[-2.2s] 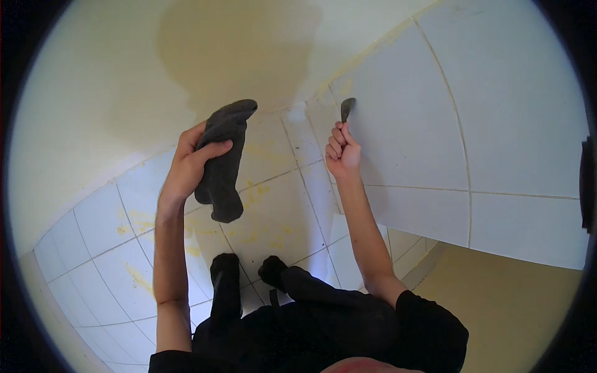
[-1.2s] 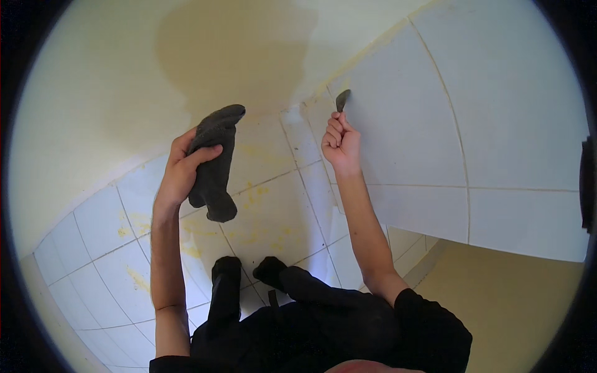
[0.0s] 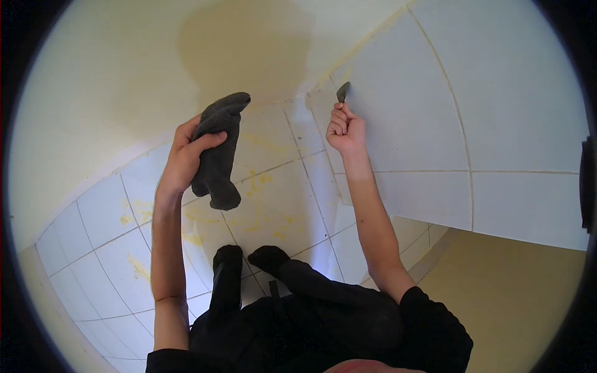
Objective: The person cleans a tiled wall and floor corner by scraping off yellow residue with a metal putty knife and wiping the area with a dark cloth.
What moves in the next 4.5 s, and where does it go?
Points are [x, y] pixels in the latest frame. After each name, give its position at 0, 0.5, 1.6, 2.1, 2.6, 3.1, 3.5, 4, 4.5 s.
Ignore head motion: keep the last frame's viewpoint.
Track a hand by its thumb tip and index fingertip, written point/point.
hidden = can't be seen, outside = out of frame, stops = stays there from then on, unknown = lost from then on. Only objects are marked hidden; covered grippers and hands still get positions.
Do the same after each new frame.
metal putty knife: [341, 98] [341, 101] [334, 98] [339, 93] [340, 110] [334, 122] [332, 125] [330, 116] [342, 95]
dark gray cloth: [218, 151] [214, 156] [210, 156] [213, 155] [213, 160] [241, 165] [231, 167] [227, 167] [225, 164]
left hand: [219, 135]/[226, 123] [218, 136]/[225, 123] [215, 137]/[222, 124] [214, 140]/[220, 124] [215, 139]/[223, 125] [249, 147]/[256, 135] [239, 150]/[246, 137] [236, 149]/[242, 133] [235, 147]/[241, 131]
right hand: [345, 103]/[342, 107] [344, 103]/[341, 107] [340, 101]/[339, 104] [342, 97]/[339, 102] [344, 112]/[339, 116] [335, 129]/[324, 132] [338, 129]/[323, 130] [334, 117]/[326, 116] [345, 101]/[342, 107]

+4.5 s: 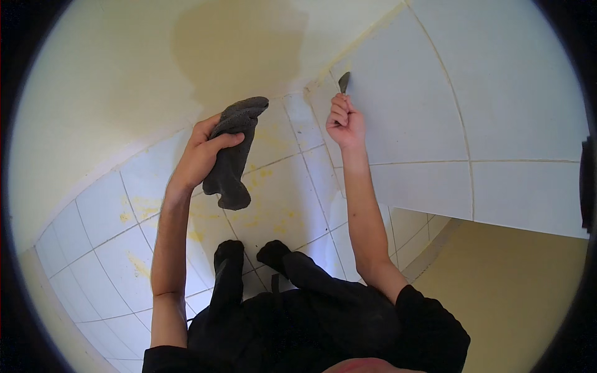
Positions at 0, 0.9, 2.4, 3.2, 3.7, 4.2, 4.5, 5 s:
metal putty knife: [343, 89] [340, 86] [342, 95] [340, 83] [339, 92] [340, 82] [340, 84] [307, 169]
dark gray cloth: [230, 154] [229, 151] [217, 159] [214, 156] [207, 161] stops
left hand: [240, 136]/[245, 122] [233, 134]/[236, 119] [221, 142]/[227, 127] [217, 145]/[224, 132] [211, 146]/[218, 129] [211, 147]/[219, 130] [212, 147]/[218, 132] [218, 144]/[224, 133]
right hand: [346, 94]/[344, 101] [343, 89]/[345, 104] [347, 98]/[348, 111] [331, 85]/[341, 101] [335, 93]/[345, 110] [333, 84]/[343, 100] [335, 87]/[344, 103] [304, 179]/[316, 191]

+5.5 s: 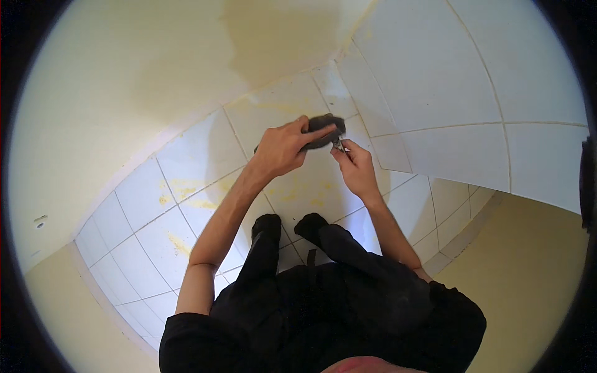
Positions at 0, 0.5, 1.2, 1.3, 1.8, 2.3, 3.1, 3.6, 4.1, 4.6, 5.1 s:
metal putty knife: [339, 145] [326, 143] [336, 121] [327, 120] [309, 110] [303, 112] [330, 109] [362, 77] [338, 84] [363, 86] [362, 82]
dark gray cloth: [319, 131] [296, 119] [302, 152] [303, 163] [324, 140] [337, 126] [323, 134] [318, 129] [319, 138] [312, 126] [309, 126]
left hand: [301, 147]/[328, 129] [286, 128]/[298, 112] [319, 140]/[311, 115] [329, 146]/[324, 126] [315, 107]/[330, 123] [308, 108]/[320, 122] [330, 112]/[335, 110] [357, 88]/[345, 91] [340, 92]/[343, 94] [359, 97]/[356, 87] [360, 90]/[359, 84]
right hand: [333, 152]/[337, 152] [329, 154]/[327, 154] [346, 142]/[341, 126] [342, 141]/[340, 123] [327, 167]/[349, 112] [332, 142]/[339, 125] [324, 141]/[334, 115] [325, 143]/[329, 120] [321, 146]/[325, 123] [319, 148]/[323, 128] [318, 153]/[323, 128]

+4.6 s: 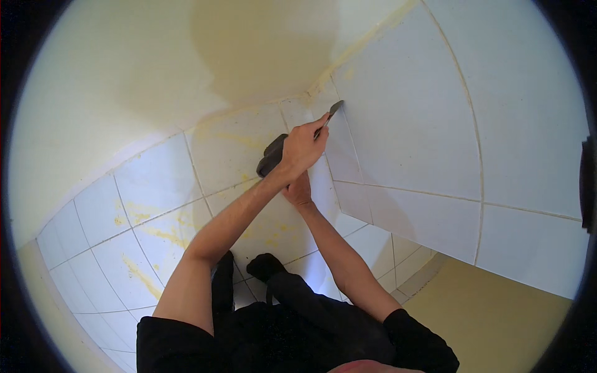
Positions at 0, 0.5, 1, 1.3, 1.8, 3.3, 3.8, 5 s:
metal putty knife: [329, 116] [328, 111] [330, 109] [325, 110] [322, 103] [321, 106] stops
dark gray cloth: [272, 156] [270, 155] [273, 154] [270, 156] [270, 154] [267, 155] [274, 172] [272, 162]
left hand: [324, 129]/[322, 116] [326, 121]/[326, 112] [322, 121]/[323, 113] [321, 123]/[322, 112] [319, 118]/[320, 109] [318, 120]/[319, 107] [308, 119]/[314, 106] [312, 120]/[316, 106]

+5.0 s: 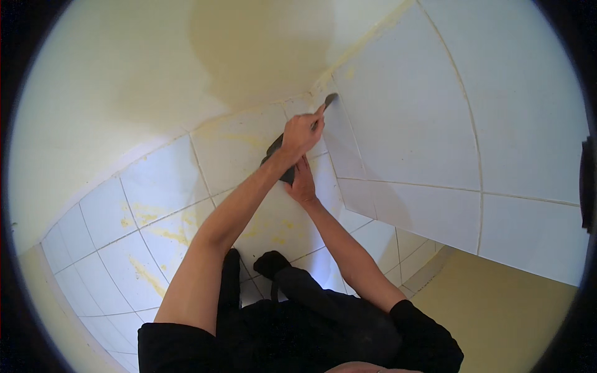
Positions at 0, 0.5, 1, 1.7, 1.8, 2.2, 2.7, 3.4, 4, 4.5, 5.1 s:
metal putty knife: [326, 105] [326, 102] [330, 106] [328, 100] [330, 97] [334, 99] [330, 98] [335, 99] [336, 96] [343, 88] [347, 92]
dark gray cloth: [282, 160] [284, 167] [275, 153] [284, 170] [286, 170] [287, 170] [284, 172] [286, 170] [282, 165] [287, 171] [287, 170]
left hand: [321, 119]/[324, 106] [324, 119]/[326, 107] [326, 120]/[327, 108] [326, 115]/[327, 106] [327, 112]/[328, 103] [329, 108]/[328, 107] [328, 110]/[325, 110] [330, 107]/[329, 108] [331, 107]/[329, 114] [335, 105]/[332, 109] [338, 103]/[334, 108]

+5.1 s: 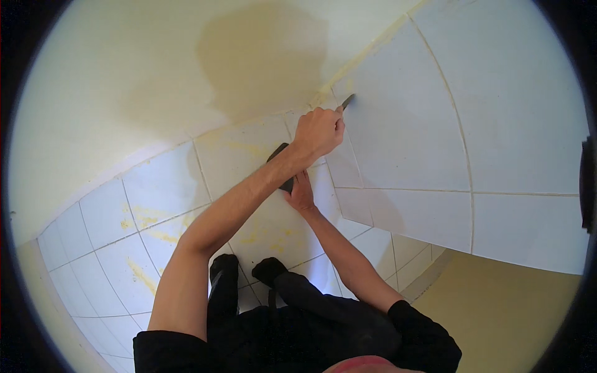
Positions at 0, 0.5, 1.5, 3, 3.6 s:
metal putty knife: [344, 105] [344, 105] [330, 103] [345, 103] [341, 101]
dark gray cloth: [285, 180] [286, 180] [281, 180] [279, 161] [277, 163]
left hand: [336, 116]/[332, 120] [334, 116]/[332, 115] [324, 119]/[331, 105] [335, 121]/[340, 108] [339, 118]/[338, 117]

